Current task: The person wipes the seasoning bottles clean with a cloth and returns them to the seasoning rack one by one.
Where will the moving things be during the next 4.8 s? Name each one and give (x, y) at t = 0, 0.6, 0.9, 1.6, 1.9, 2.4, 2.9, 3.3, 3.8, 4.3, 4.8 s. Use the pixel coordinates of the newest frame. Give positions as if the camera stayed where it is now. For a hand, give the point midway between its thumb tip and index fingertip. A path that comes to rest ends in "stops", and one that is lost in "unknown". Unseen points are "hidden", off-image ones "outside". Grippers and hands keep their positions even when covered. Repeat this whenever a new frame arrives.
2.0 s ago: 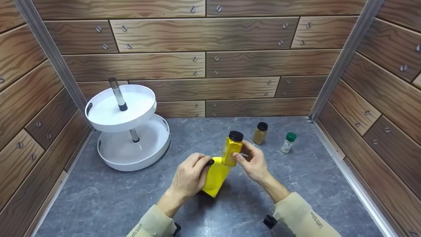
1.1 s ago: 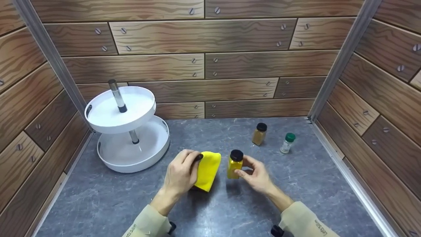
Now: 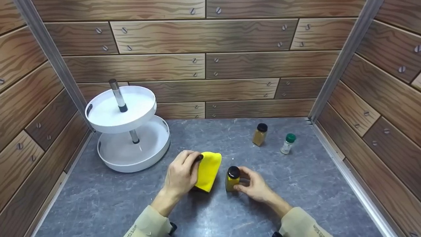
yellow seasoning bottle with black cap: (232, 180) (233, 179) (232, 179) (235, 180) (235, 180) (233, 177) (230, 168) (227, 166) (226, 165) (229, 160) (228, 159)
yellow cleaning cloth: (208, 171) (207, 171) (208, 172) (209, 172) (210, 171) (209, 170) (211, 168) (214, 171) (215, 173) (218, 167) (218, 174)
left hand: (207, 158) (205, 158) (206, 158) (207, 158) (208, 158) (208, 157) (211, 157) (217, 158) (222, 161) (226, 168) (224, 167)
right hand: (239, 179) (238, 178) (238, 179) (238, 182) (240, 182) (238, 178) (234, 169) (230, 167) (230, 165) (234, 162) (234, 159)

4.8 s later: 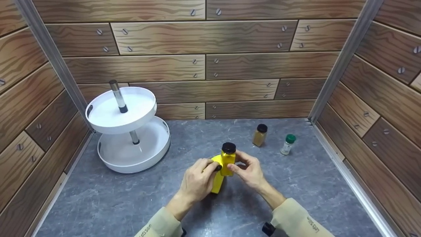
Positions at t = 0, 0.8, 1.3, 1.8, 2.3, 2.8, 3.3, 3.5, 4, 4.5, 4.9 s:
yellow seasoning bottle with black cap: (228, 159) (226, 161) (230, 154) (227, 159) (224, 163) (229, 155) (230, 153) (232, 155) (233, 162) (232, 171) (232, 174)
yellow cleaning cloth: (218, 175) (216, 172) (218, 176) (218, 177) (215, 171) (216, 177) (214, 181) (210, 178) (206, 176) stops
left hand: (224, 168) (223, 161) (224, 169) (224, 162) (221, 160) (223, 171) (217, 168) (213, 166) (208, 164) stops
right hand: (234, 160) (233, 162) (236, 156) (234, 160) (231, 163) (235, 157) (237, 156) (238, 157) (240, 163) (238, 171) (238, 175)

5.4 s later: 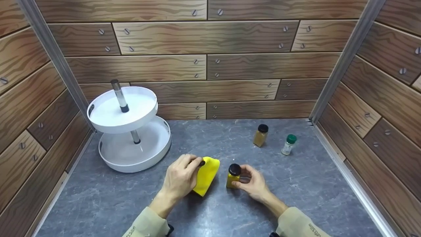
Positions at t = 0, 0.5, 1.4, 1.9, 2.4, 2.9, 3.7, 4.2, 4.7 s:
yellow seasoning bottle with black cap: (233, 176) (233, 177) (234, 178) (235, 178) (234, 171) (231, 164) (231, 160) (234, 155) (232, 154)
yellow cleaning cloth: (206, 176) (205, 175) (206, 175) (208, 176) (213, 174) (215, 173) (221, 169) (221, 167) (220, 175)
left hand: (207, 163) (207, 162) (207, 162) (209, 163) (214, 161) (218, 158) (227, 160) (230, 171) (228, 169)
right hand: (240, 177) (239, 175) (238, 180) (239, 179) (238, 173) (235, 165) (235, 162) (238, 158) (236, 157)

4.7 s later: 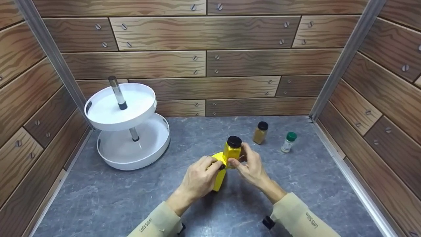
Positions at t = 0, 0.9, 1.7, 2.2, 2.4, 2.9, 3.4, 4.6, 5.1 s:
yellow seasoning bottle with black cap: (232, 152) (225, 161) (233, 152) (230, 158) (228, 162) (231, 155) (235, 147) (238, 166) (235, 173)
yellow cleaning cloth: (220, 173) (217, 174) (221, 174) (220, 178) (217, 173) (220, 170) (224, 182) (210, 172) (208, 171)
left hand: (227, 167) (221, 156) (230, 171) (226, 162) (224, 157) (227, 163) (228, 169) (211, 159) (209, 159)
right hand: (236, 155) (231, 162) (237, 155) (234, 160) (232, 163) (235, 157) (239, 150) (243, 169) (240, 174)

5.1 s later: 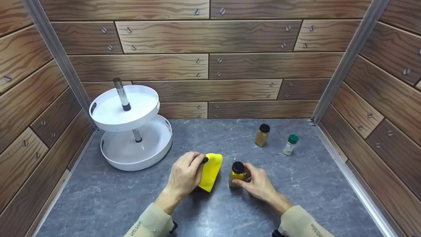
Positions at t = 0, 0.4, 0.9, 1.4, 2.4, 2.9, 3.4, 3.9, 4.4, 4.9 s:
yellow seasoning bottle with black cap: (237, 174) (236, 176) (235, 178) (235, 178) (233, 176) (231, 169) (229, 164) (227, 162) (231, 159) (233, 156)
yellow cleaning cloth: (210, 172) (209, 172) (209, 172) (209, 171) (209, 171) (210, 170) (213, 171) (217, 173) (219, 172) (220, 175)
left hand: (211, 160) (210, 161) (210, 160) (210, 160) (210, 159) (213, 158) (218, 158) (223, 160) (227, 169) (227, 171)
right hand: (241, 176) (240, 178) (238, 180) (237, 180) (238, 176) (236, 171) (235, 167) (232, 165) (236, 163) (237, 159)

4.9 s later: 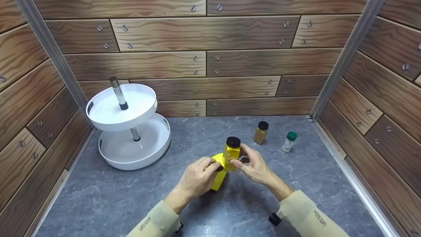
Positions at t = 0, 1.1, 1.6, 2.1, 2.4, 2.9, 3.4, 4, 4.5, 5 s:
yellow seasoning bottle with black cap: (232, 154) (227, 159) (228, 156) (226, 162) (225, 165) (226, 159) (228, 156) (232, 151) (229, 149) (230, 146)
left hand: (226, 169) (224, 166) (224, 173) (222, 161) (221, 159) (222, 171) (220, 172) (214, 162) (215, 158) (222, 162)
right hand: (236, 157) (232, 162) (233, 159) (231, 165) (229, 167) (230, 161) (233, 159) (237, 155) (234, 152) (234, 148)

